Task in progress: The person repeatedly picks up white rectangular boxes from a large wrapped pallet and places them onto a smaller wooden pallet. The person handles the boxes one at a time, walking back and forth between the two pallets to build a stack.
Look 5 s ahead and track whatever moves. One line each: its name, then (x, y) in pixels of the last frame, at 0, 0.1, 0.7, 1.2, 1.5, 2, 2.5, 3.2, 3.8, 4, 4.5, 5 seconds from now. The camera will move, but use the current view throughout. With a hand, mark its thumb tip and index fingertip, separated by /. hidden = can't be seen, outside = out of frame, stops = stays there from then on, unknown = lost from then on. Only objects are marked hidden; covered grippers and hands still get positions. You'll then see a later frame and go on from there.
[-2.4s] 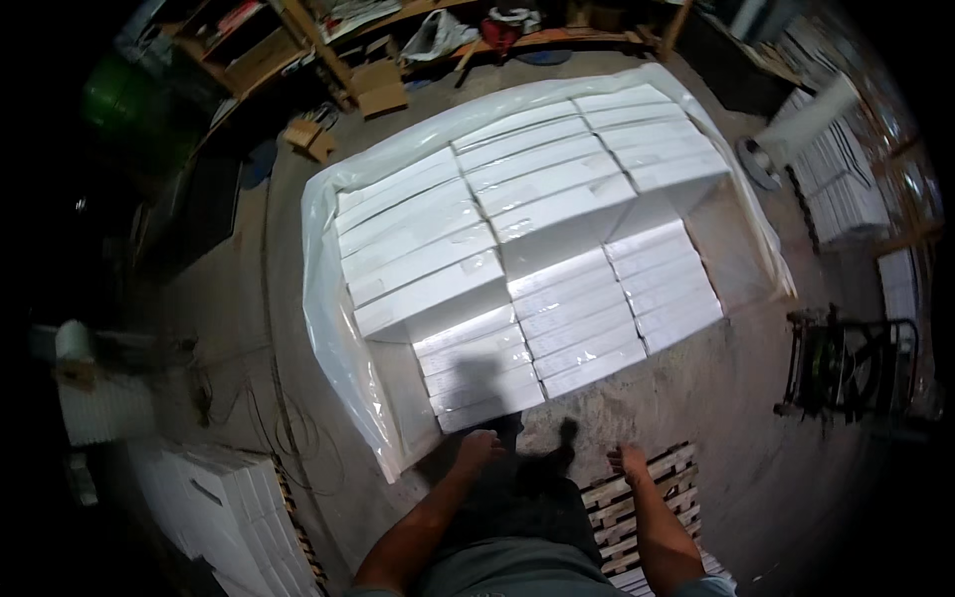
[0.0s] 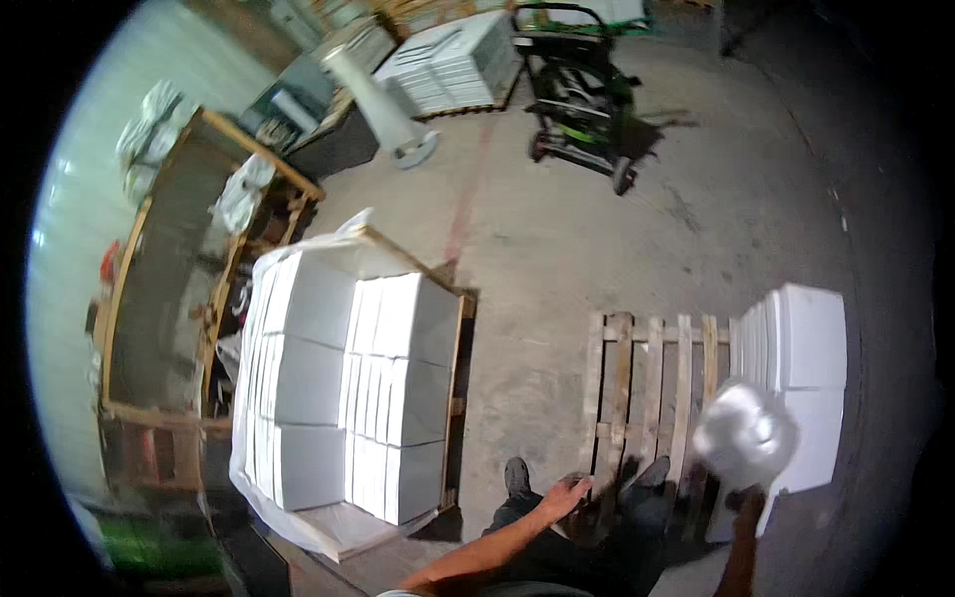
translucent plastic tub with labels and tape: (745, 434) (684, 431) (242, 472) (213, 489) stops
flat white box: (731, 521) (731, 521) (731, 521) (731, 521) (731, 521) (731, 521) (731, 521) (731, 521) (723, 485) (721, 486) (734, 496) (715, 570)
left hand: (586, 482)/(582, 483) (557, 486)/(554, 489) (268, 514)/(275, 508) (221, 507)/(235, 505) (324, 505)/(331, 509) (454, 585)/(447, 578) (563, 591)/(559, 586) (676, 571)/(669, 574) (692, 508)/(682, 512) (693, 509)/(681, 514) (713, 504)/(701, 510) (687, 579)/(683, 590)
right hand: (765, 487)/(754, 493) (718, 488)/(712, 493) (447, 499)/(460, 487) (627, 539)/(625, 546) (603, 577)/(599, 580) outside outside (754, 570)/(746, 577) (746, 506)/(741, 507) (737, 514)/(741, 508) (753, 483)/(760, 484) (743, 551)/(740, 555)

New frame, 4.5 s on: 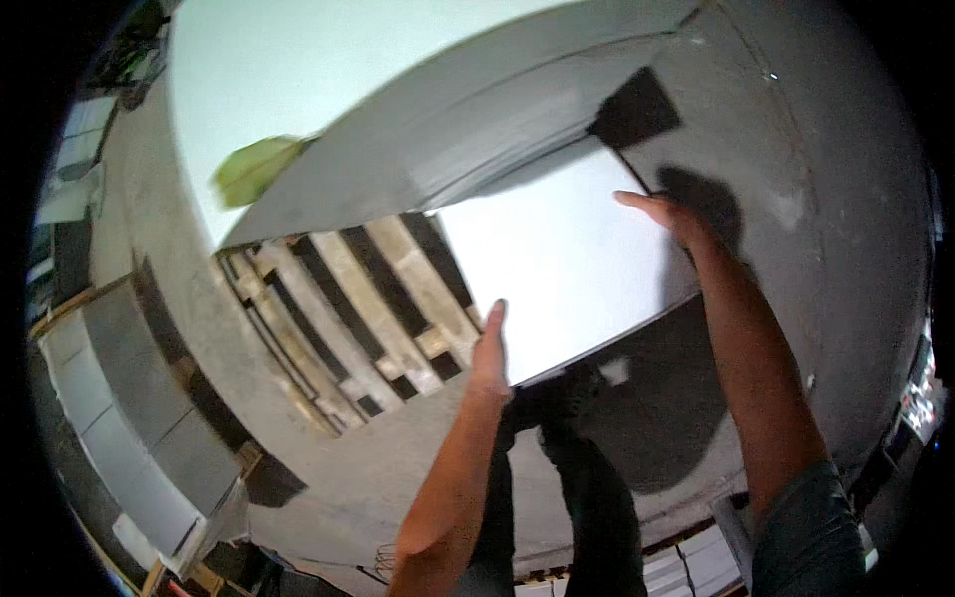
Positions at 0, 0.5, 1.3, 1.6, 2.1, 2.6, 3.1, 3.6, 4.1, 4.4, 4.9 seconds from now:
flat white box: (567, 261) (543, 526) hidden outside (103, 534) (132, 506) (147, 512) (150, 510) (145, 510) (155, 507) (143, 504)
left hand: (500, 305)/(509, 315) (493, 522)/(523, 523) outside outside (141, 551)/(150, 546) (172, 524)/(177, 514) (181, 525)/(188, 515) (183, 522)/(195, 517) (178, 526)/(181, 524) (194, 518)/(198, 517) (170, 515)/(181, 508)
right hand: (626, 208)/(661, 205) (652, 427)/(661, 420) unknown

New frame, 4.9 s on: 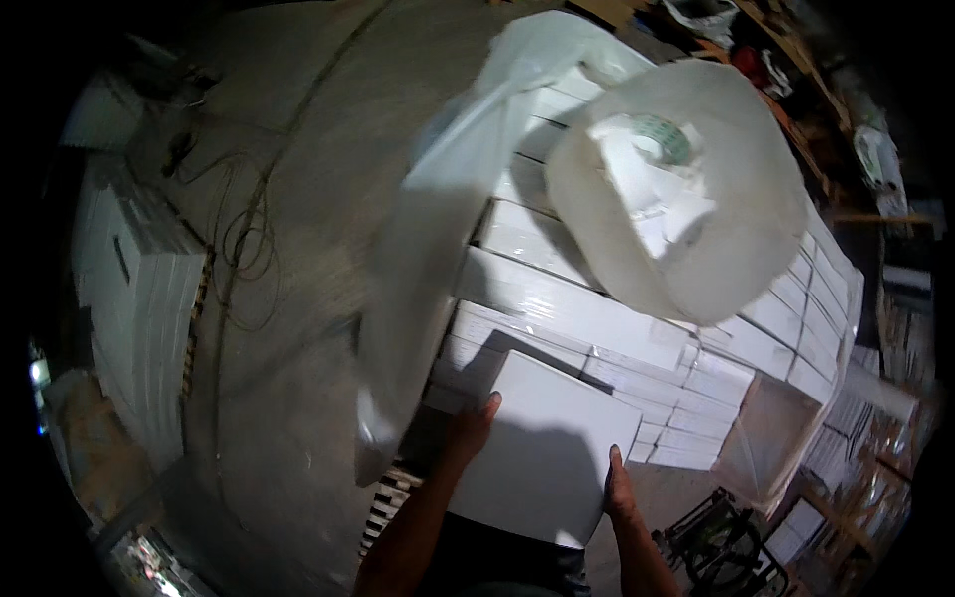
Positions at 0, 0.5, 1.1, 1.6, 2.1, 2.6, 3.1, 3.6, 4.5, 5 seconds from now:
flat white box: (543, 449) (615, 448) (673, 408) (710, 369) (708, 357) stops
left hand: (496, 398)/(478, 411) (573, 403)/(546, 414) (597, 358)/(590, 365) (615, 342)/(627, 337) (575, 446)/(575, 449) (583, 456)/(574, 459) (599, 447)/(589, 438) (596, 542)/(588, 532) outside outside
right hand: (618, 450)/(597, 454) (664, 454)/(646, 460) (721, 388)/(696, 397) (745, 366)/(730, 360) (642, 494)/(629, 499) (508, 571)/(497, 566) (436, 579)/(430, 567) (424, 596)/(422, 582) outside outside

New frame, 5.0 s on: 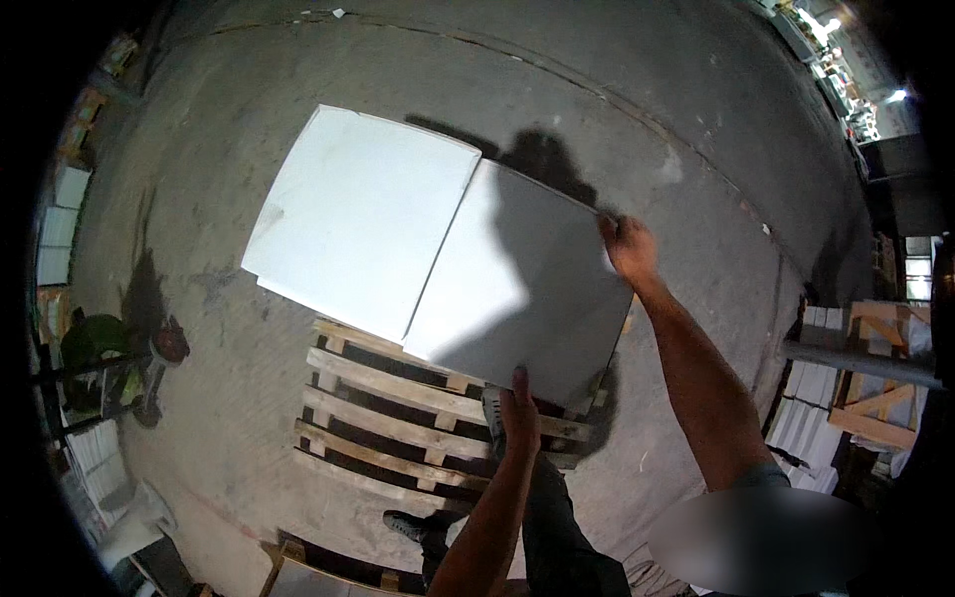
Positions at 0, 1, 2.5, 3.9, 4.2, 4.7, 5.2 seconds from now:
flat white box with green mark: (518, 284) (452, 588) outside outside stops
left hand: (513, 374)/(516, 373) (423, 589)/(446, 581) outside outside outside outside outside
right hand: (602, 229)/(618, 231) (484, 557)/(518, 536) outside outside outside outside (371, 581)/(383, 574)

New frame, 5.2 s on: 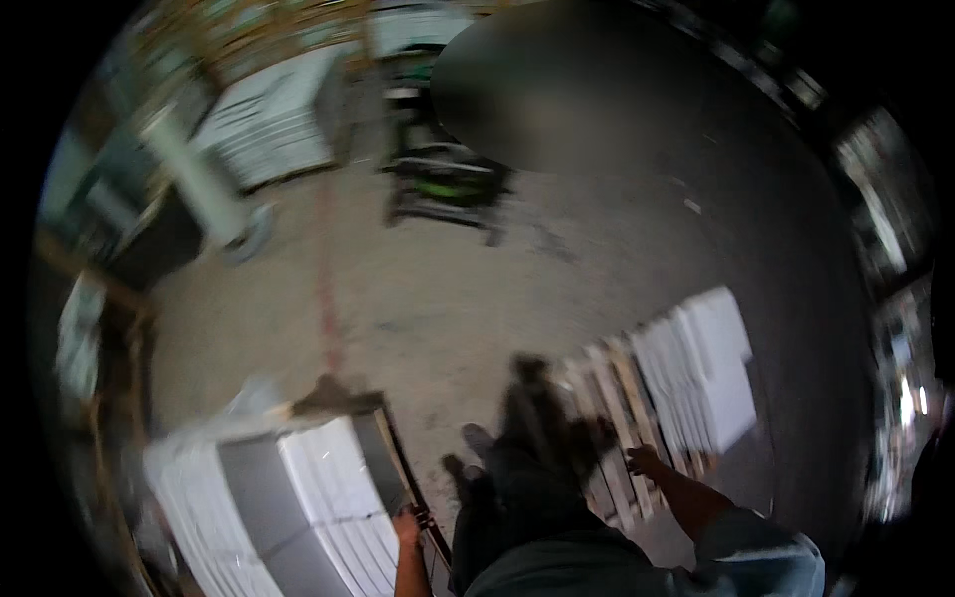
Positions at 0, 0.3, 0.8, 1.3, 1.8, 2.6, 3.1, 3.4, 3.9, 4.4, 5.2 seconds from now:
flat white box: (728, 403) (728, 403) (728, 403) (730, 404) (719, 414) (665, 493) (524, 584) outside outside outside outside
left hand: (418, 501)/(425, 502) (438, 489)/(443, 491) (604, 456)/(597, 459) (699, 429)/(692, 438) (692, 427)/(679, 432) (619, 497)/(604, 511) outside outside outside outside outside
right hand: (635, 458)/(637, 461) (629, 540)/(625, 548) (686, 530)/(683, 540) (744, 412)/(751, 413) (734, 424)/(735, 431) (687, 487)/(683, 495) (548, 547)/(565, 533) (485, 566)/(504, 542) (429, 588)/(444, 563) outside outside

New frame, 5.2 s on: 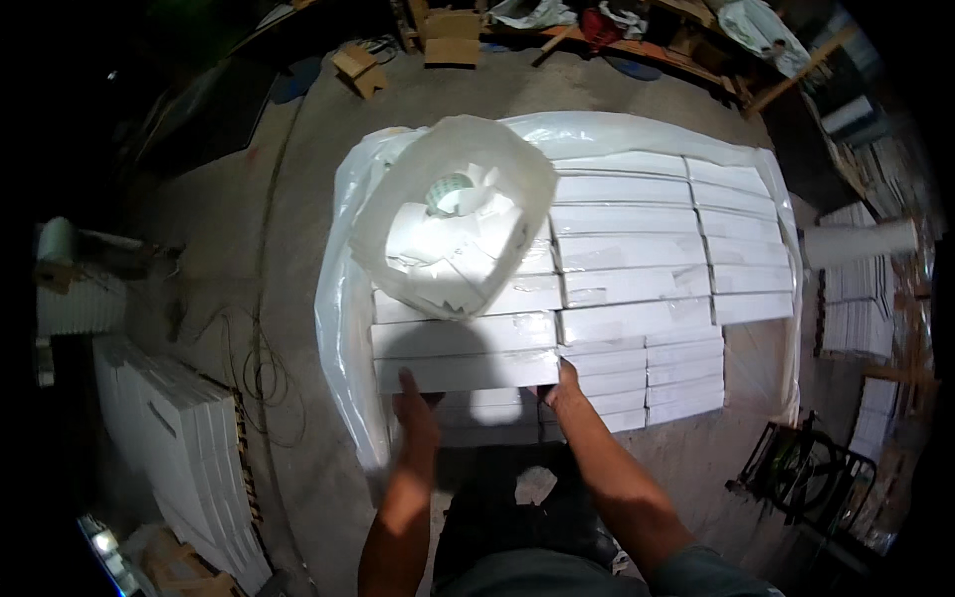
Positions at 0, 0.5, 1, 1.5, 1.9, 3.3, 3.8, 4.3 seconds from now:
flat white box: (466, 373) (460, 393) (456, 400) (460, 366) (460, 370) (479, 419) (507, 428) (455, 443)
left hand: (404, 373)/(418, 370) (444, 410)/(458, 406) (423, 401)/(441, 393) (423, 358)/(445, 362) (430, 399)/(445, 397) (436, 472)/(455, 459) (480, 471)/(502, 463) (480, 469)/(499, 463)
right hand: (556, 353)/(538, 354) (608, 471)/(596, 477) (578, 479)/(559, 481) (549, 463)/(540, 469) (597, 490)/(587, 491) (520, 402)/(531, 403) (517, 420)/(549, 413) (477, 453)/(494, 436)

